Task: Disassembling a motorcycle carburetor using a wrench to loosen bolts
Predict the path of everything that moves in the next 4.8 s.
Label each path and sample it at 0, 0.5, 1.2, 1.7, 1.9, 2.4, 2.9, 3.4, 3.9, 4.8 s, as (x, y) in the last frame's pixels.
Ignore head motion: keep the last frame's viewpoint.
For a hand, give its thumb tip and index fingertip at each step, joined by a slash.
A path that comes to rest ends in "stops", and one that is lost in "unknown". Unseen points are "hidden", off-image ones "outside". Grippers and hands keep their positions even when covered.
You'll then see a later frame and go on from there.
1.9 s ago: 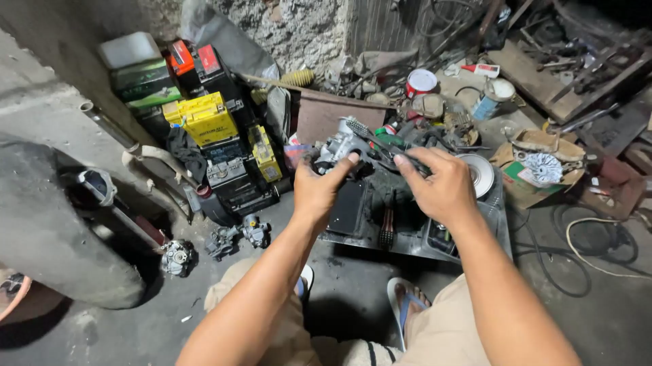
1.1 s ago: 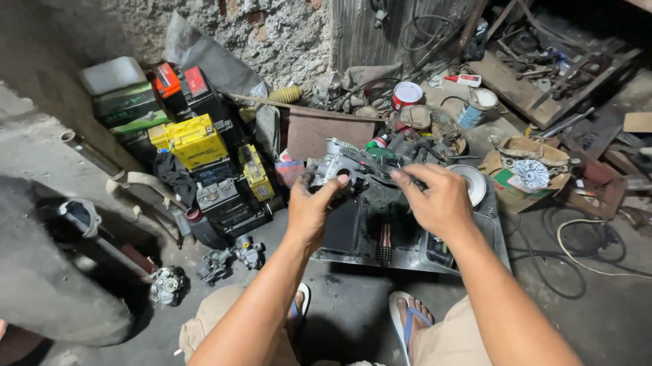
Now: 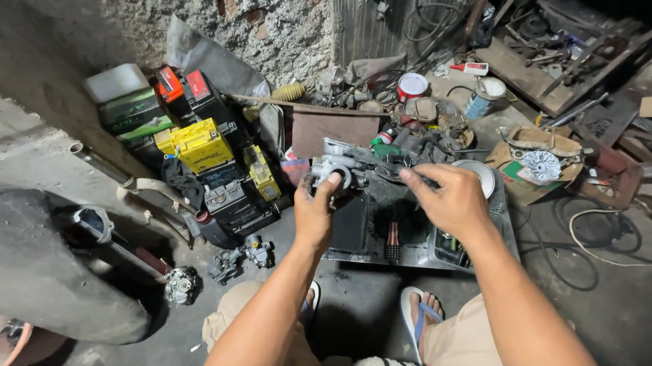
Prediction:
silver metal carburetor: (336, 170) (339, 169) (328, 170) (329, 178) (330, 175) (329, 179) (326, 179) (334, 181) (328, 180) (338, 167)
small wire brush with green and black handle: (399, 171) (401, 167) (407, 170) (404, 174) (394, 178) (386, 193) (393, 191) (388, 186) (390, 194) (415, 173)
left hand: (331, 176)/(324, 173) (340, 178)/(324, 175) (301, 165)/(330, 171) (293, 167)/(347, 178) (295, 169)/(348, 182) (295, 167)/(342, 181) (293, 172)/(332, 178) (304, 170)/(343, 177) (296, 169)/(332, 167) (330, 176)/(325, 171)
right hand: (405, 173)/(408, 177) (409, 171)/(412, 177) (416, 170)/(419, 177) (406, 175)/(417, 177) (397, 178)/(402, 186) (394, 199)/(401, 210) (400, 195)/(409, 201) (396, 190)/(400, 200) (397, 196)/(407, 215) (423, 174)/(431, 185)

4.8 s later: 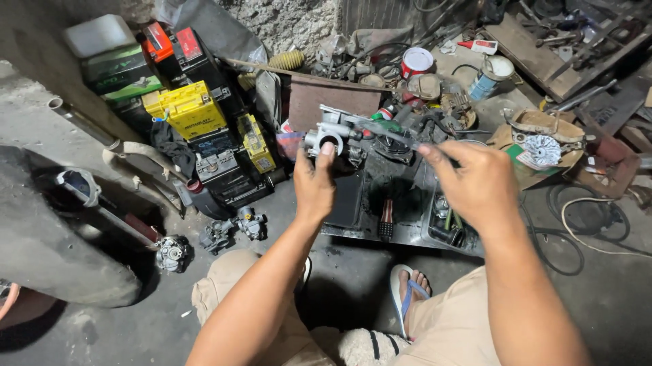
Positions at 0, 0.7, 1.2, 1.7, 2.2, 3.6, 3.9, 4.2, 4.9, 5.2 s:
silver metal carburetor: (335, 137) (346, 142) (348, 142) (341, 139) (344, 141) (364, 154) (373, 158) stops
small wire brush with green and black handle: (416, 145) (394, 154) (407, 156) (407, 153) (407, 158) (395, 163) (396, 167) (402, 160) (395, 159) (397, 164)
left hand: (326, 146)/(321, 142) (359, 151)/(340, 144) (368, 165)/(333, 132) (361, 161)/(317, 124) (359, 171)/(322, 126) (370, 190)/(339, 131) (373, 196)/(350, 133) (371, 198)/(354, 134) (365, 190)/(343, 133) (366, 194)/(347, 137)
right hand: (425, 146)/(431, 159) (404, 158)/(402, 172) (412, 157)/(414, 169) (415, 153)/(416, 165) (419, 158)/(426, 177) (407, 166)/(415, 177) (402, 170)/(408, 178) (412, 159)/(424, 161) (406, 165)/(414, 178) (408, 169)/(413, 182)

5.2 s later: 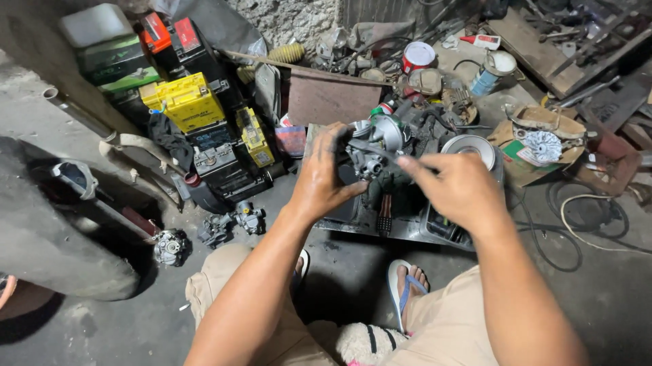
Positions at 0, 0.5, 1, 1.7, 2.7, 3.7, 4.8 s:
silver metal carburetor: (372, 145) (364, 136) (345, 133) (359, 138) (363, 139) (315, 126) (336, 132)
small wire brush with green and black handle: (396, 157) (401, 165) (420, 153) (399, 153) (409, 116) (386, 168) (392, 149)
left hand: (365, 188)/(346, 129) (365, 177)/(338, 129) (356, 169)/(318, 120) (355, 177)/(328, 119) (384, 198)/(320, 115) (344, 134)/(277, 128) (352, 158)/(300, 108)
right hand: (407, 162)/(413, 176) (417, 171)/(437, 202) (433, 158)/(444, 179) (410, 158)/(421, 162) (398, 129)/(399, 142) (392, 179)/(402, 176) (397, 163)/(400, 150)

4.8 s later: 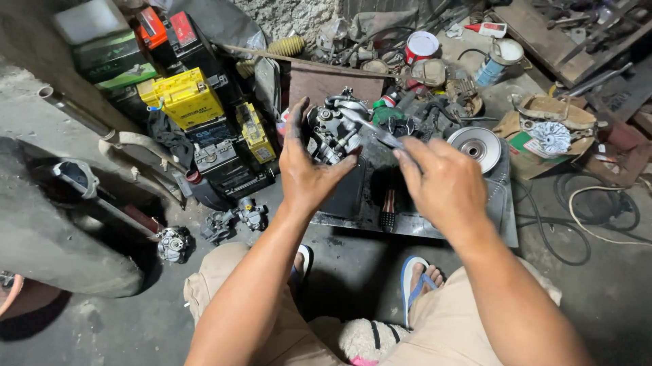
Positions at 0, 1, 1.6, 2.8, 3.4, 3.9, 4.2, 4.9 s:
silver metal carburetor: (335, 127) (344, 134) (339, 132) (351, 134) (336, 128) (341, 131) (343, 130) (336, 130)
small wire brush with green and black handle: (393, 143) (394, 138) (397, 143) (403, 143) (406, 145) (398, 146) (404, 151) (398, 158)
left hand: (353, 153)/(298, 103) (359, 161)/(311, 103) (354, 153)/(292, 104) (365, 164)/(315, 98) (354, 150)/(289, 93) (360, 162)/(303, 102) (360, 157)/(299, 97) (356, 158)/(300, 104)
right hand: (399, 158)/(402, 145) (399, 150)/(400, 139) (401, 156)/(404, 146) (411, 155)/(408, 143) (412, 156)/(412, 151) (404, 161)/(407, 150) (410, 165)/(412, 156) (406, 172)/(409, 165)

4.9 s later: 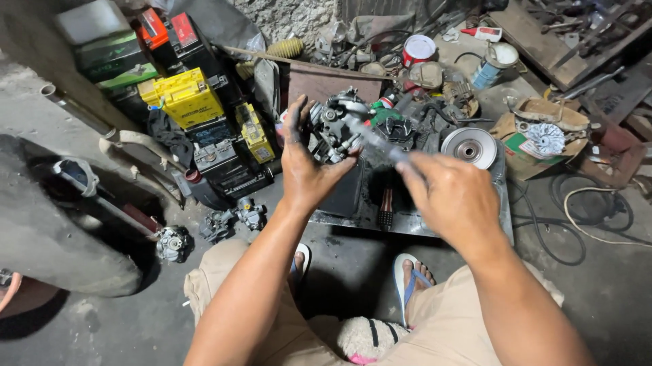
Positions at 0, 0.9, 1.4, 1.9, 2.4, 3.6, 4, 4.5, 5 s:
silver metal carburetor: (334, 127) (338, 123) (344, 120) (345, 128) (336, 122) (323, 120) (320, 118) (314, 117) (324, 116)
small wire brush with green and black handle: (395, 155) (388, 149) (397, 148) (376, 166) (384, 167) (410, 163) (383, 181) (387, 155) (391, 160)
left hand: (354, 155)/(299, 102) (361, 146)/(296, 101) (357, 142)/(331, 121) (368, 147)/(334, 122) (360, 153)/(331, 118) (342, 152)/(298, 117) (342, 143)/(313, 119) (336, 158)/(291, 112) (361, 157)/(296, 99)
right hand: (402, 168)/(406, 161) (395, 163)/(397, 158) (402, 162)/(406, 157) (384, 182)/(386, 175) (391, 184)/(393, 167) (416, 177)/(414, 163) (389, 193)/(395, 190) (397, 166)/(399, 163) (398, 169)/(408, 166)

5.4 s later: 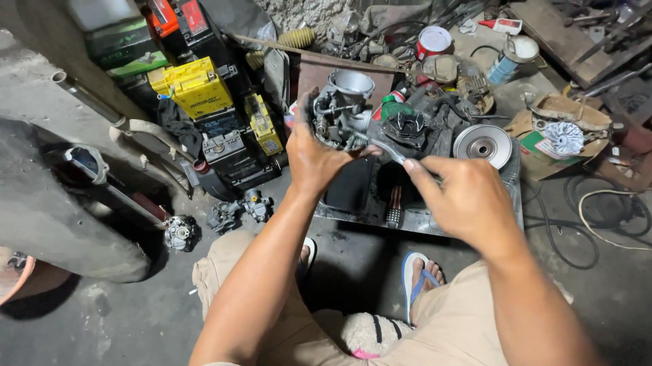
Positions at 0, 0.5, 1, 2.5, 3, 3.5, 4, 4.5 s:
silver metal carburetor: (340, 110) (342, 109) (340, 108) (330, 105) (345, 109) (359, 117) (344, 119) (353, 143)
small wire brush with green and black handle: (401, 160) (400, 164) (391, 165) (422, 157) (417, 151) (403, 151) (466, 132) (436, 152)
left hand: (372, 142)/(311, 89) (368, 157)/(318, 97) (372, 160)/(321, 95) (356, 122)/(306, 98) (367, 130)/(345, 115) (376, 130)/(344, 116) (317, 101)/(328, 119) (333, 113)/(345, 112)
right hand: (414, 167)/(420, 182) (407, 174)/(411, 176) (396, 172)/(398, 174) (427, 167)/(436, 164) (420, 159)/(428, 152) (409, 158)/(422, 166) (478, 141)/(478, 147) (443, 155)/(446, 153)

